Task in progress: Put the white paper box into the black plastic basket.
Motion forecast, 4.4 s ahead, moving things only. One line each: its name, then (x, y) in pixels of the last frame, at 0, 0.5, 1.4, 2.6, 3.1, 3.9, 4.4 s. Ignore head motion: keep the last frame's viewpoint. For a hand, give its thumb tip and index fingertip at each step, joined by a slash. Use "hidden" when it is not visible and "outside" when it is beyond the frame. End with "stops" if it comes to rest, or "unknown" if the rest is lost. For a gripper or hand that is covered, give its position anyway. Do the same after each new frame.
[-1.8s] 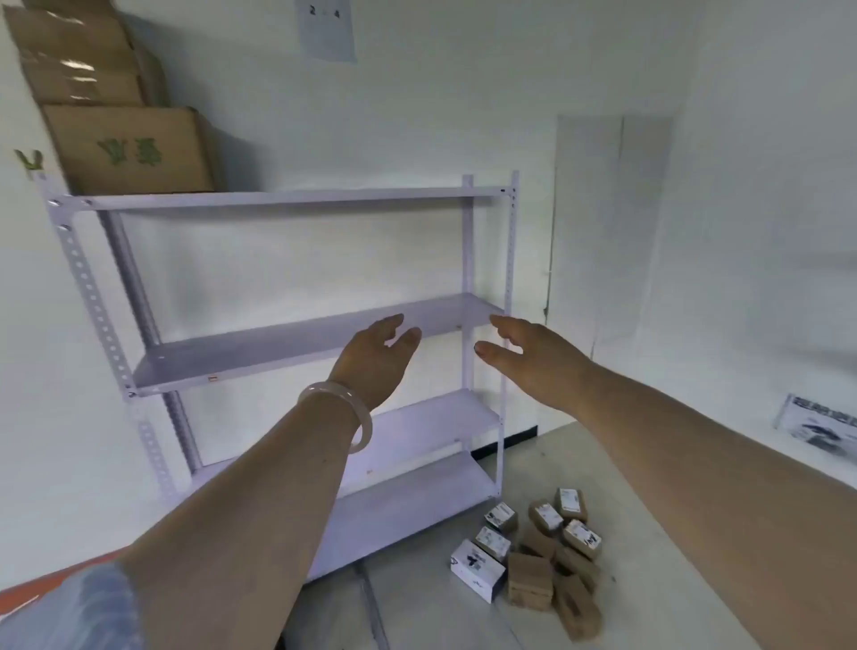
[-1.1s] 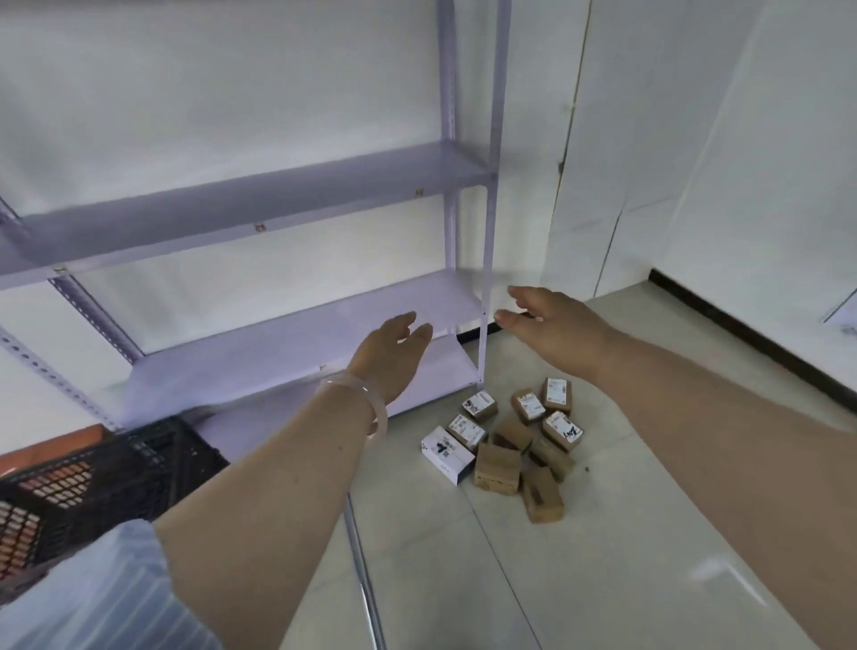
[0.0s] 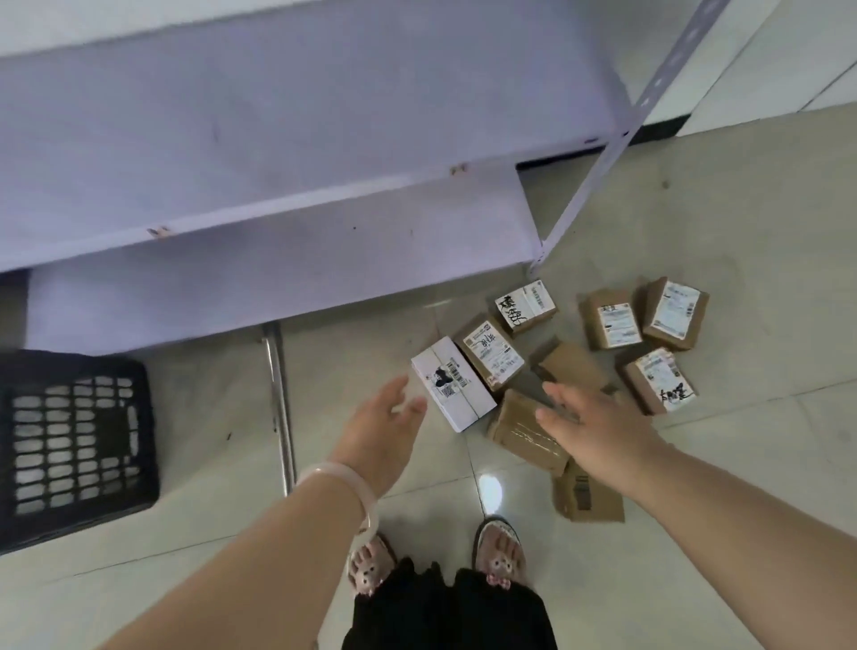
white paper box: (453, 383) (448, 386) (431, 385) hidden hidden outside outside
left hand: (422, 396)/(410, 370) (434, 400)/(424, 385) (400, 378)/(397, 356) unknown
right hand: (534, 401)/(540, 375) (461, 389)/(469, 374) (451, 367)/(451, 352) unknown

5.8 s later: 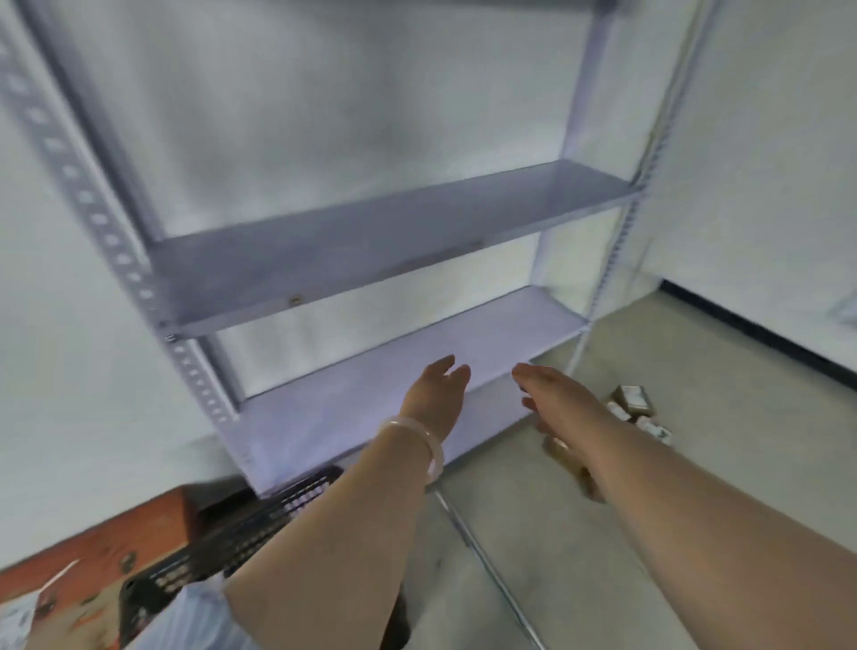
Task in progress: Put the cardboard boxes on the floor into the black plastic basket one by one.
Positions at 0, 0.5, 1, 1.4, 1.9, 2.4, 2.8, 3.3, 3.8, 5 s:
taped cardboard box marked 8589: hidden (613, 480) (613, 480) (613, 480) (613, 480) (613, 480) (621, 481) (619, 478) (657, 364) (505, 334)
right hand: (514, 368)/(514, 366) (855, 374)/(829, 386) (798, 330)/(790, 341) (791, 329)/(786, 339) (736, 348)/(733, 359) (658, 454)/(657, 462) (633, 486)/(630, 493) (640, 449)/(633, 454) (690, 343)/(675, 346) (537, 286)/(510, 303)

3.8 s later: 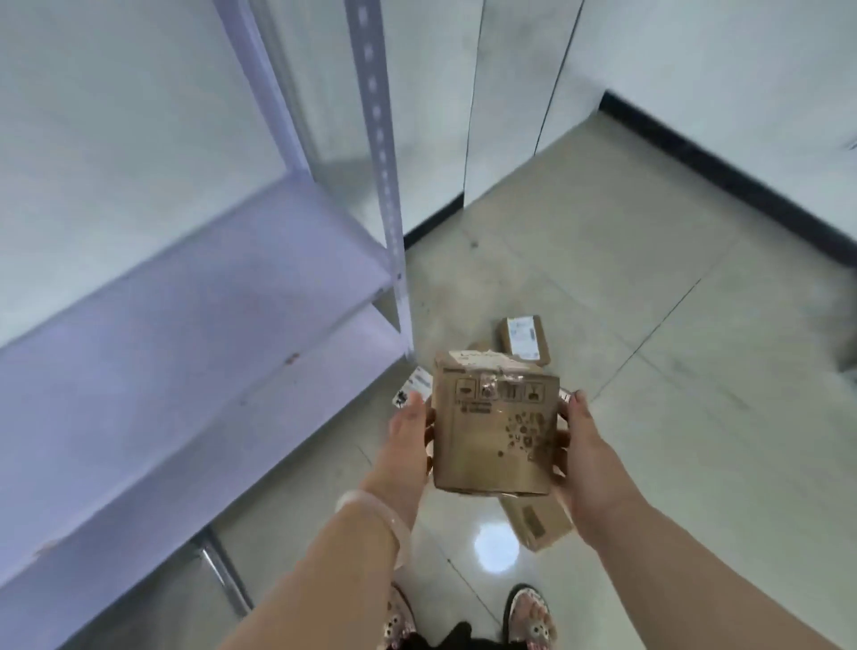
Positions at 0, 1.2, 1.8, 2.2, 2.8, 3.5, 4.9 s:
taped cardboard box marked 8589: (494, 425) hidden hidden hidden outside outside hidden

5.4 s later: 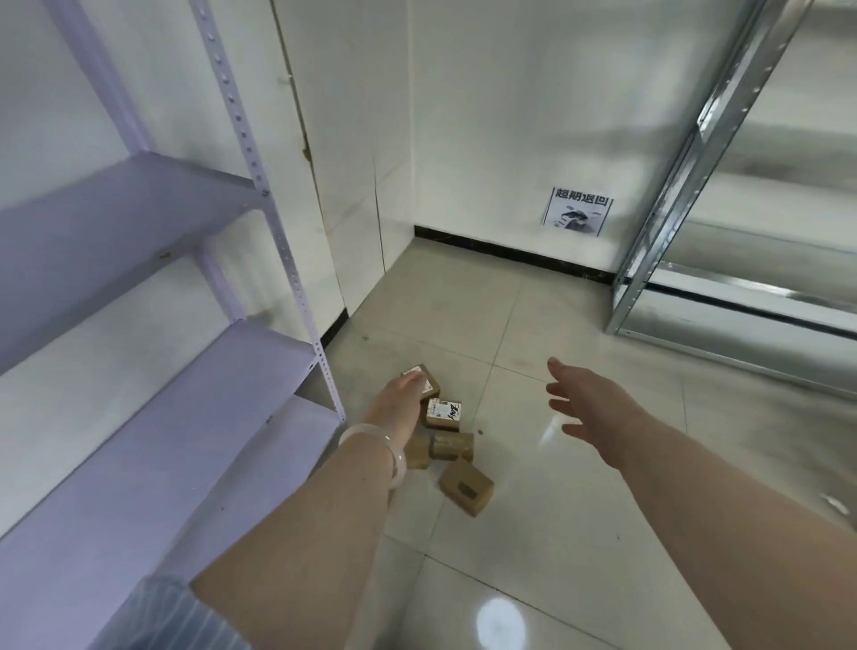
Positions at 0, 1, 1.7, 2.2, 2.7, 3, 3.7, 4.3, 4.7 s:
cardboard box marked 4-1-5748: (466, 485) (466, 485) (457, 474) (402, 348) (356, 186) (310, 208) hidden hidden hidden
left hand: (421, 370)/(426, 371) (439, 427)/(435, 431) (431, 472)/(444, 475) (368, 353)/(387, 349) (290, 203)/(313, 197) (200, 242)/(241, 221) unknown
right hand: (546, 362)/(543, 369) (477, 413)/(479, 417) (468, 443)/(467, 457) (428, 324)/(416, 332) (381, 153)/(371, 146) (326, 148)/(300, 157) unknown

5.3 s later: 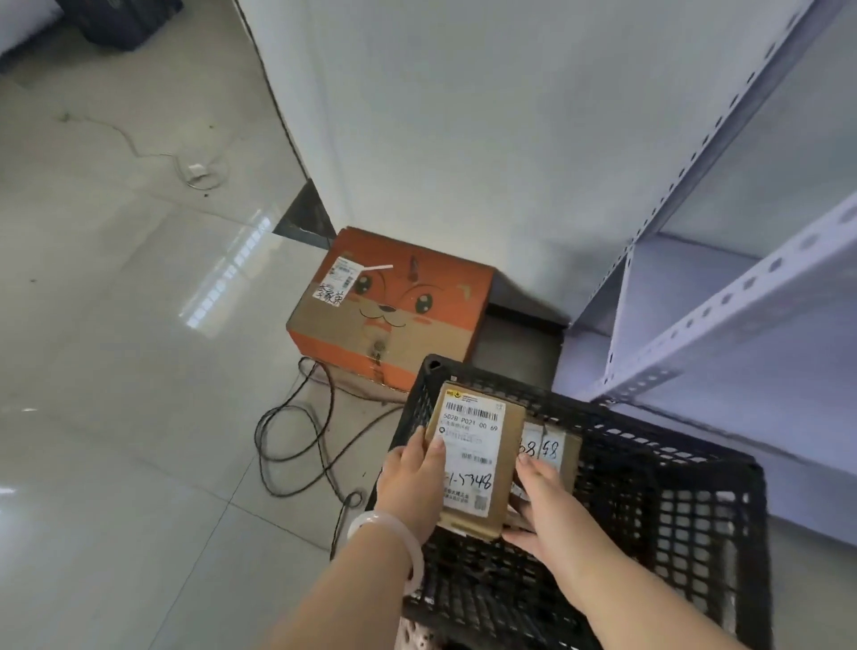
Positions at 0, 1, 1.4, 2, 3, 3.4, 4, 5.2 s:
cardboard box marked 4-1-5748: (471, 458) (460, 442) (456, 435) stops
left hand: (439, 438)/(421, 420) (459, 448)/(422, 418) (519, 428)/(502, 389) unknown
right hand: (515, 456)/(508, 453) (496, 439)/(495, 442) (621, 428)/(608, 415) unknown

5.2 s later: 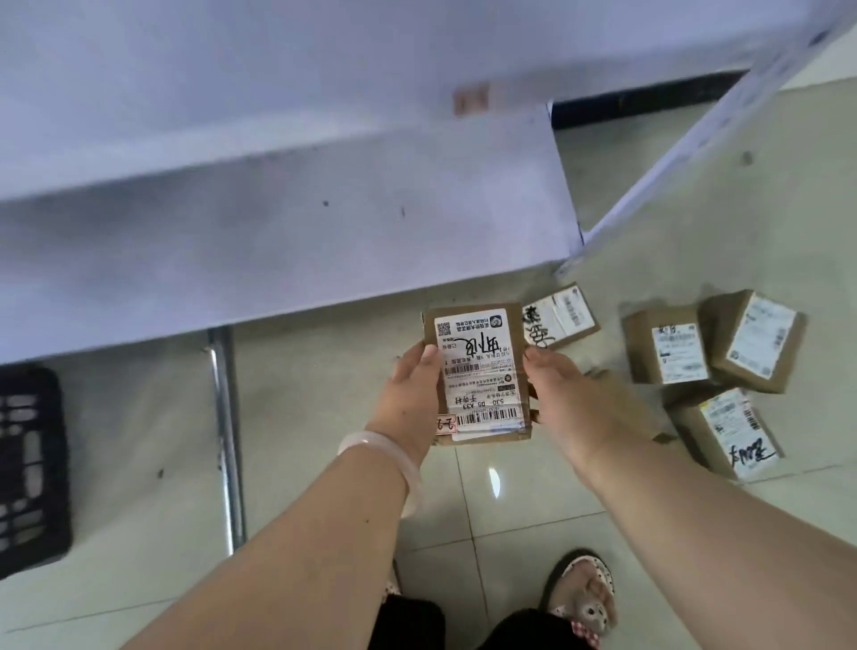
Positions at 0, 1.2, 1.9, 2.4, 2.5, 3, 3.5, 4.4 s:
flat cardboard box with label and red-marked sticker: (477, 373) hidden hidden hidden hidden hidden outside outside

